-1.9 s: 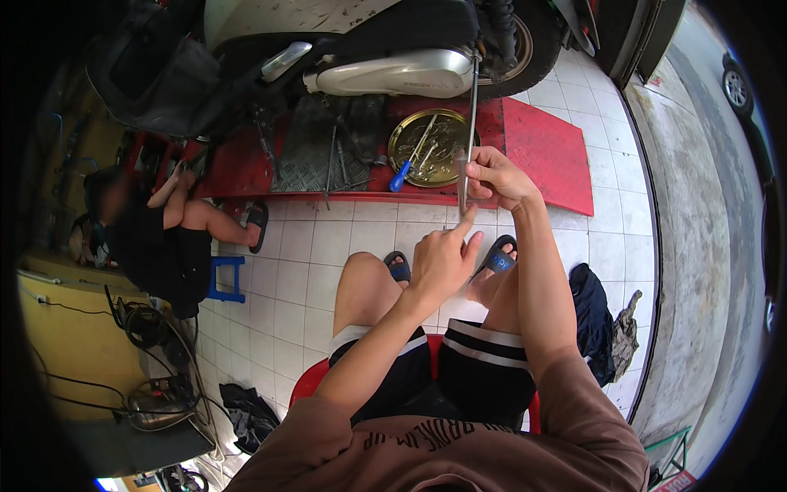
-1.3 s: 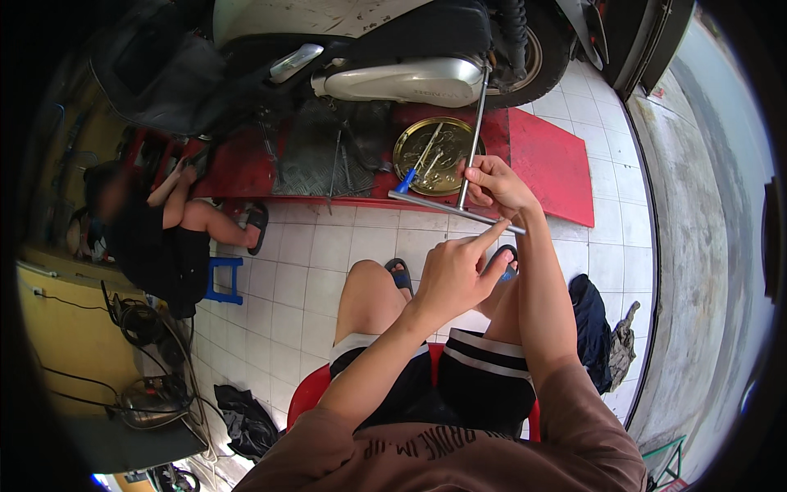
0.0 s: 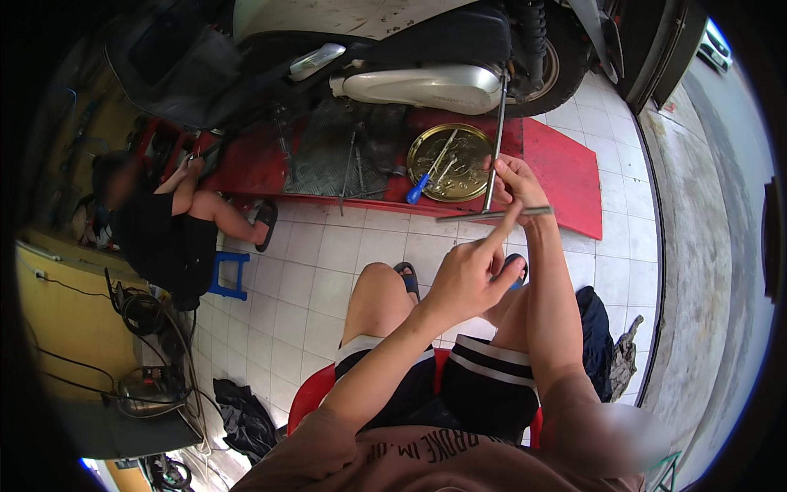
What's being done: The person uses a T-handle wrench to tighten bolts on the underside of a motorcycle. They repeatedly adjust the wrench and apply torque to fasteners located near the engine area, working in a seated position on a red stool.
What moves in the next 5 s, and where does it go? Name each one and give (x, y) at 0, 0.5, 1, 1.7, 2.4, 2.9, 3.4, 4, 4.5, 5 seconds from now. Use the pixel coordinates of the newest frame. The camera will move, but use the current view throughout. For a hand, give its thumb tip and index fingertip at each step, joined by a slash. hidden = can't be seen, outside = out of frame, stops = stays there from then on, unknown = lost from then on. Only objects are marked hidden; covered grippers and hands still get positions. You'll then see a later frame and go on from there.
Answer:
steel T-handle socket wrench: (497, 148) (495, 145) (495, 147) (505, 143) (505, 171) (488, 201) (486, 193) (438, 184) (414, 184) (416, 174)
small metal bolt: hidden hidden hidden hidden hidden hidden hidden (393, 145) (351, 130) (362, 110)
left hand: (512, 258)/(497, 203) (497, 253)/(473, 219) (493, 210)/(488, 188) (502, 210)/(517, 225) (503, 252)/(500, 253) (482, 207)/(482, 201) (417, 174)/(423, 172) (397, 151)/(394, 150) (359, 132)/(362, 132) (366, 116)/(371, 115)
right hand: (496, 159)/(485, 168) (495, 158)/(484, 165) (497, 157)/(485, 163) (510, 148)/(506, 168) (508, 169)/(508, 190) (493, 193)/(489, 199) (485, 195)/(484, 197) (456, 204)/(447, 211) (447, 216)/(437, 210) (443, 209)/(434, 198)

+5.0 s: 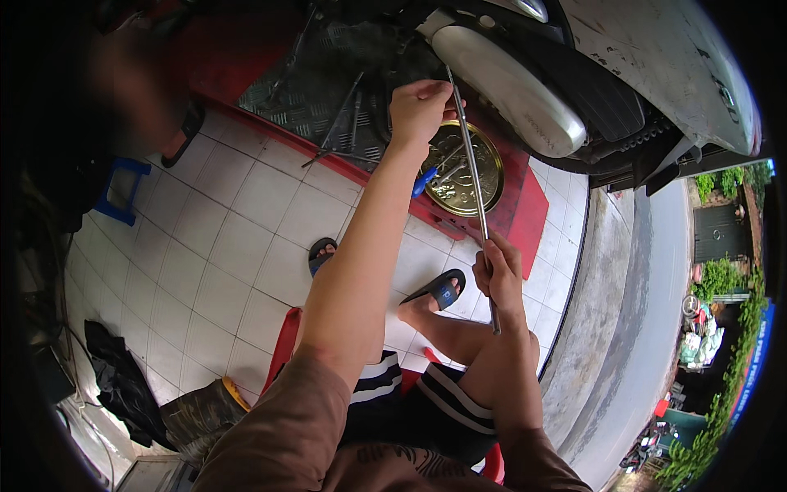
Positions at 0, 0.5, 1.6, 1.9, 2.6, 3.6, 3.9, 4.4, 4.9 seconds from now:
steel T-handle socket wrench: (476, 187) (482, 134) (460, 115) (424, 76) (383, 78) (398, 77) stops
left hand: (450, 84)/(452, 85) (482, 56)/(469, 30) (467, 34)/(457, 22) (411, 65)/(415, 76) (366, 192)/(378, 169) (376, 221)/(356, 147) (345, 180)/(308, 127) (381, 202)/(364, 150) (363, 183)/(330, 130)
right hand: (488, 240)/(475, 219) (484, 174)/(477, 148) (442, 128)/(438, 112) (423, 94)/(408, 87) (350, 114)/(337, 122) (360, 99)/(353, 111) (363, 97)/(345, 101) (372, 91)/(354, 92) (373, 88)/(355, 87)

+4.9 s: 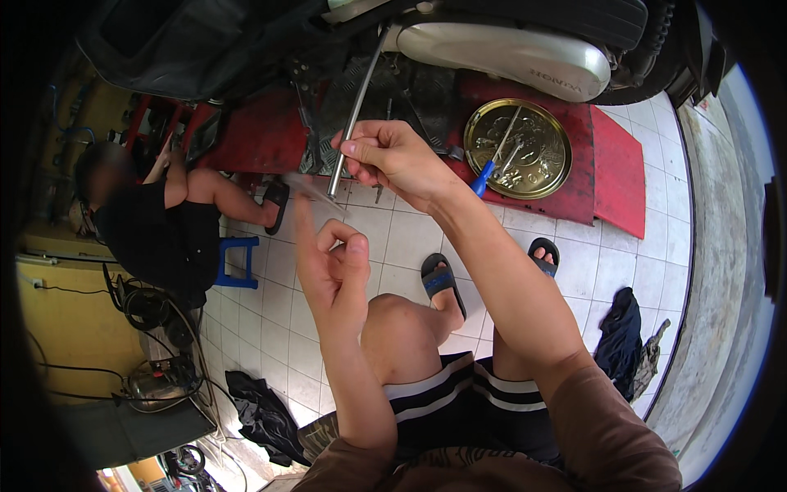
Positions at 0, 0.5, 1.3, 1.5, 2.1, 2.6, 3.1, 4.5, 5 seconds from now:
steel T-handle socket wrench: (352, 121) (354, 121) (347, 123) (340, 124) (345, 124) (328, 133) (339, 134) (557, 170) (549, 165)
left hand: (358, 229)/(328, 193) (369, 231)/(331, 189) (343, 198)/(360, 187) (338, 196)/(338, 160) (359, 200)/(330, 182) (347, 201)/(301, 160) (319, 182)/(353, 163) (491, 148)/(503, 143) (465, 139)/(465, 133)
right hand: (344, 142)/(336, 146) (349, 135)/(339, 138) (358, 128)/(348, 128) (356, 137)/(346, 139) (355, 123)/(346, 129) (328, 153)/(323, 164) (333, 141)/(346, 171) (559, 176)/(567, 179) (554, 175)/(565, 181)

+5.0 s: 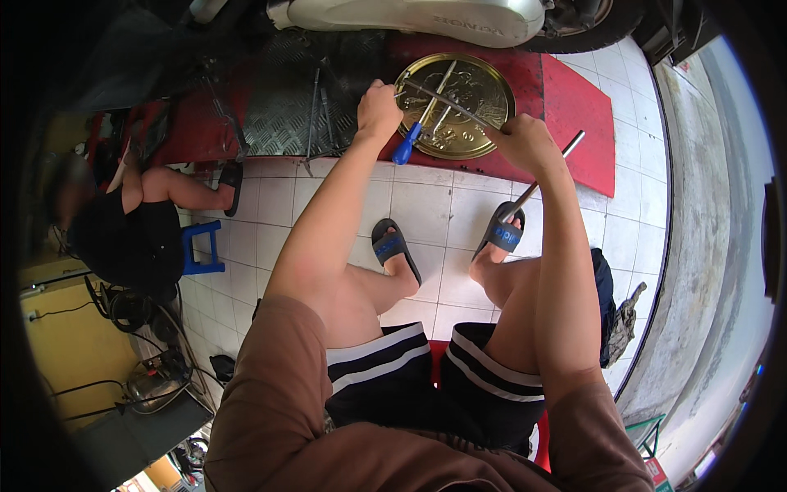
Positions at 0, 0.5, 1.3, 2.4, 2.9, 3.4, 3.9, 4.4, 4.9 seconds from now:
steel T-handle socket wrench: (480, 121) (433, 115) (425, 109) (392, 102) (384, 104) (328, 90) (246, 111) (233, 135) (250, 112)
small metal bolt: (401, 91) (331, 86) (315, 75) hidden hidden hidden hidden hidden hidden
left hand: (393, 101)/(394, 94) (340, 83)/(340, 80) (325, 75)/(333, 74) outside outside (285, 52)/(310, 47) (255, 182)/(258, 149) (271, 245)/(223, 173) (317, 262)/(279, 186)
right hand: (485, 131)/(503, 137) (458, 130)/(475, 135) (462, 127)/(484, 143) (376, 120)/(375, 158) (359, 123)/(363, 156) (334, 87)/(330, 123) (279, 104)/(275, 130) (256, 144)/(266, 149) (266, 121)/(267, 123)

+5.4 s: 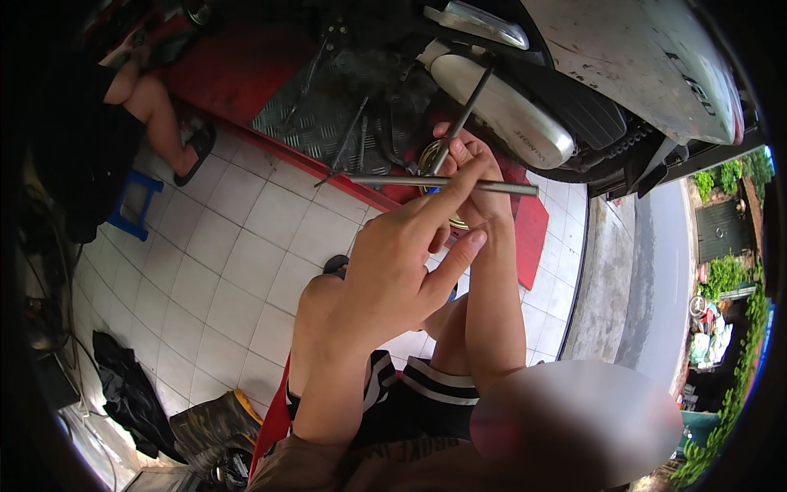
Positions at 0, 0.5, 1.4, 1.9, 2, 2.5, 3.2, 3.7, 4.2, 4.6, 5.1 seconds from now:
steel T-handle socket wrench: (456, 127) (473, 125) (466, 123) (469, 125) (468, 124) (466, 128) (459, 124) (449, 138) (439, 168) (498, 208) (491, 207)
left hand: (468, 234)/(454, 170) (456, 252)/(454, 188) (459, 221)/(421, 148) (470, 242)/(452, 173) (473, 233)/(445, 162) (491, 254)/(494, 173) (444, 164)/(449, 190) (433, 185)/(442, 183) (450, 246)/(443, 262) (421, 186)/(416, 177) (411, 172)/(409, 169)
right hand: (458, 137)/(438, 132) (477, 137)/(455, 130) (467, 137)/(447, 132) (471, 135)/(451, 130) (469, 133)/(449, 129) (467, 134)/(448, 131) (456, 134)/(442, 133) (438, 145)/(436, 153) (435, 213)/(430, 218) (502, 217)/(503, 223) (501, 219)/(502, 224)

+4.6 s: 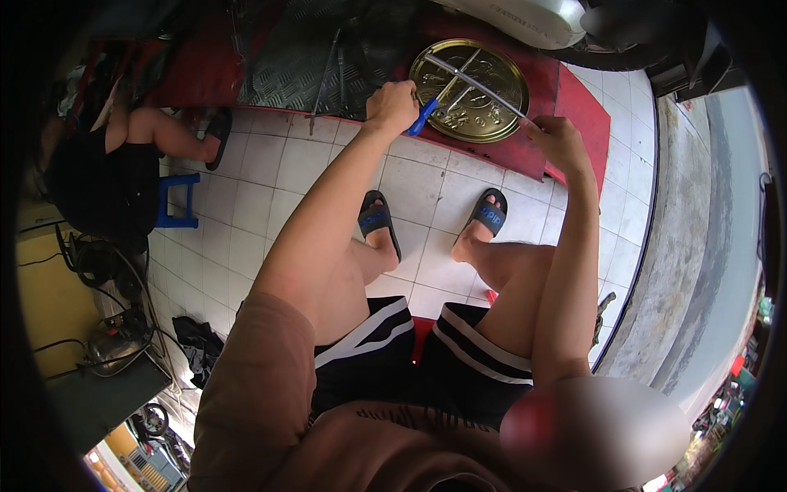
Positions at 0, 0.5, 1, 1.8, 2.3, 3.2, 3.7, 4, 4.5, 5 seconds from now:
steel T-handle socket wrench: (514, 111) (503, 111) (494, 105) (445, 96) (464, 98) (490, 93) (500, 90) (504, 77) (478, 58) (435, 58)
small metal bolt: hidden hidden (385, 63) (329, 55) (345, 47) hidden hidden hidden hidden hidden
left hand: (417, 103)/(411, 95) (408, 89)/(406, 87) (376, 62)/(376, 63) (341, 53)/(358, 46) (360, 46)/(367, 44) outside outside outside (425, 182)/(430, 195) (471, 216)/(461, 172)
right hand: (518, 122)/(528, 130) (518, 125)/(526, 132) (508, 117)/(518, 125) (464, 107)/(481, 126) (482, 111)/(492, 122) (475, 104)/(467, 126) (489, 67)/(469, 95) (493, 42)/(472, 72) (490, 22)/(468, 44) (424, 135)/(425, 135)

